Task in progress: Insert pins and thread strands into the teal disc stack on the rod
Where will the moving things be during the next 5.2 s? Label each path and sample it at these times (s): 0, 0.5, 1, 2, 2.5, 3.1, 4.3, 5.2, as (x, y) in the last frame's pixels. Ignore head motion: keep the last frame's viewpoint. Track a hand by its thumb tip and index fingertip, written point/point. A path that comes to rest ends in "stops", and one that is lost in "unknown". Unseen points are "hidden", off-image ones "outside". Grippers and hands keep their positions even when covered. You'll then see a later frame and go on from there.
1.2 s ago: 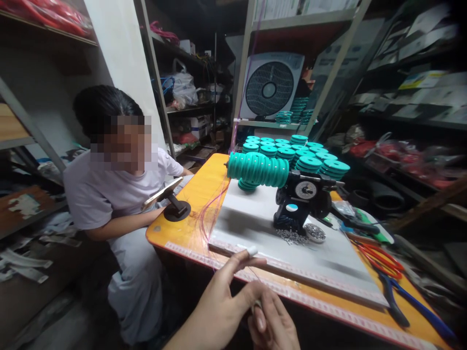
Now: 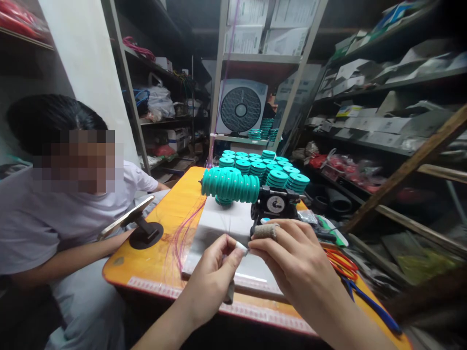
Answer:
bundle of thin pink thread strands: (177, 248) (178, 243) (178, 238) (182, 242) (180, 240) (173, 247) stops
left hand: (244, 247)/(241, 259) (250, 242)/(246, 254) (250, 226)/(245, 241) (252, 202)/(250, 208) (252, 201)/(251, 206) (230, 212)/(238, 215) (241, 247)/(251, 256) (238, 245)/(237, 262)
right hand: (258, 246)/(251, 249) (254, 244)/(247, 243) (260, 228)/(251, 232) (263, 194)/(245, 176) (253, 196)/(239, 173) (246, 197)/(239, 174) (237, 235)/(233, 241) (245, 251)/(244, 253)

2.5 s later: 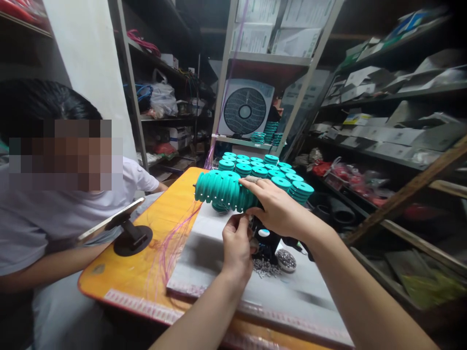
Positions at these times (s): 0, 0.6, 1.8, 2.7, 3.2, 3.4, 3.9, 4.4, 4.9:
bundle of thin pink thread strands: (165, 253) (155, 262) (143, 272) (150, 267) (148, 268) (147, 267) (157, 262) (162, 257) (163, 253)
left hand: (250, 213)/(248, 218) (224, 225)/(233, 227) (232, 276)/(244, 285) (229, 270)/(226, 289) (231, 269)/(227, 290) (232, 268)/(227, 288) (236, 222)/(235, 232) (241, 211)/(240, 218) (241, 213)/(240, 216)
right hand: (251, 207)/(237, 180) (243, 209)/(236, 182) (227, 261)/(223, 267) (237, 277)/(236, 279) (244, 285)/(229, 281) (244, 283)/(228, 278) (256, 214)/(242, 190) (251, 211)/(241, 182) (243, 204)/(236, 179)

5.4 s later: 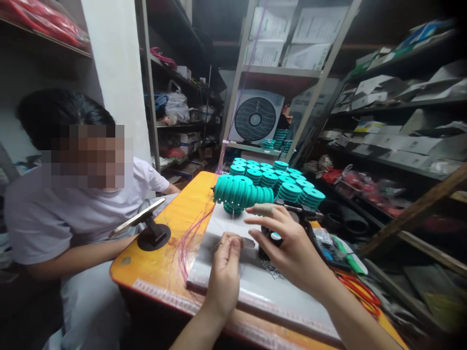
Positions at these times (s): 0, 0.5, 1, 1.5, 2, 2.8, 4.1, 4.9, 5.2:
left hand: (239, 237)/(246, 242) (257, 262)/(265, 282) (243, 251)/(247, 274) (246, 252)/(245, 266) (247, 253)/(244, 269) (251, 211)/(249, 220) (230, 231)/(240, 233) (246, 263)/(252, 266) (243, 266)/(252, 275)
right hand: (254, 229)/(243, 222) (250, 246)/(239, 246) (254, 243)/(244, 237) (258, 253)/(252, 257) (259, 259)/(249, 256) (268, 214)/(256, 185) (250, 224)/(241, 210) (259, 248)/(248, 239) (254, 251)/(244, 248)

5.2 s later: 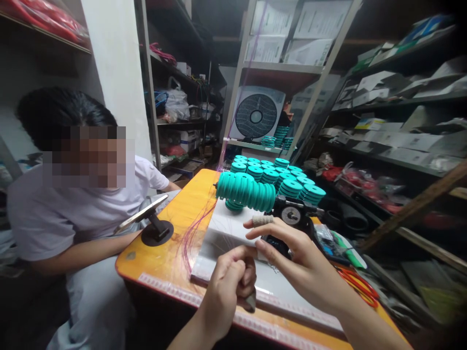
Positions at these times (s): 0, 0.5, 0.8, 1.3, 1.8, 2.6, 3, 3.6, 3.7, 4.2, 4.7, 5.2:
left hand: (247, 258)/(256, 267) (248, 264)/(266, 262) (249, 266)/(268, 266) (250, 250)/(257, 251) (253, 251)/(252, 266) (243, 227)/(245, 241) (245, 205)/(243, 214) (248, 204)/(246, 210) (244, 204)/(245, 212) (234, 238)/(247, 235) (246, 258)/(252, 244) (231, 241)/(235, 251)
right hand: (258, 244)/(248, 241) (257, 246)/(247, 244) (258, 238)/(245, 237) (255, 240)/(248, 243) (259, 249)/(257, 251) (262, 226)/(246, 221) (261, 209)/(250, 181) (247, 200)/(249, 177) (247, 200)/(250, 176) (240, 223)/(230, 217) (234, 225)/(231, 231) (246, 237)/(241, 246)

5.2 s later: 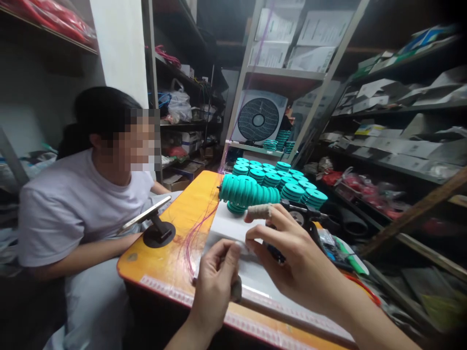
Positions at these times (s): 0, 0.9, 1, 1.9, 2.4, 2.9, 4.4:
left hand: (238, 245)/(241, 255) (244, 247)/(242, 264) (244, 248)/(245, 265) (245, 245)/(246, 258) (241, 209)/(241, 216) (243, 204)/(242, 210) (244, 251)/(260, 271)
right hand: (254, 241)/(248, 250) (258, 253)/(250, 257) (256, 254)/(250, 257) (257, 249)/(245, 247) (256, 210)/(245, 183) (245, 204)/(244, 179) (231, 219)/(224, 228)

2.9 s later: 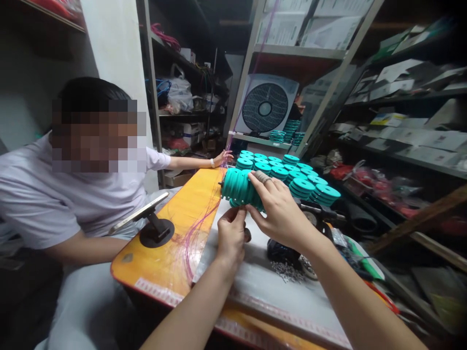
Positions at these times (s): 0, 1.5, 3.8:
bundle of thin pink thread strands: (187, 247) (174, 260) (194, 264)
left hand: (247, 204)/(246, 209) (249, 267)/(268, 291) outside
right hand: (249, 204)/(249, 175) (234, 232)/(225, 239) outside/(325, 344)

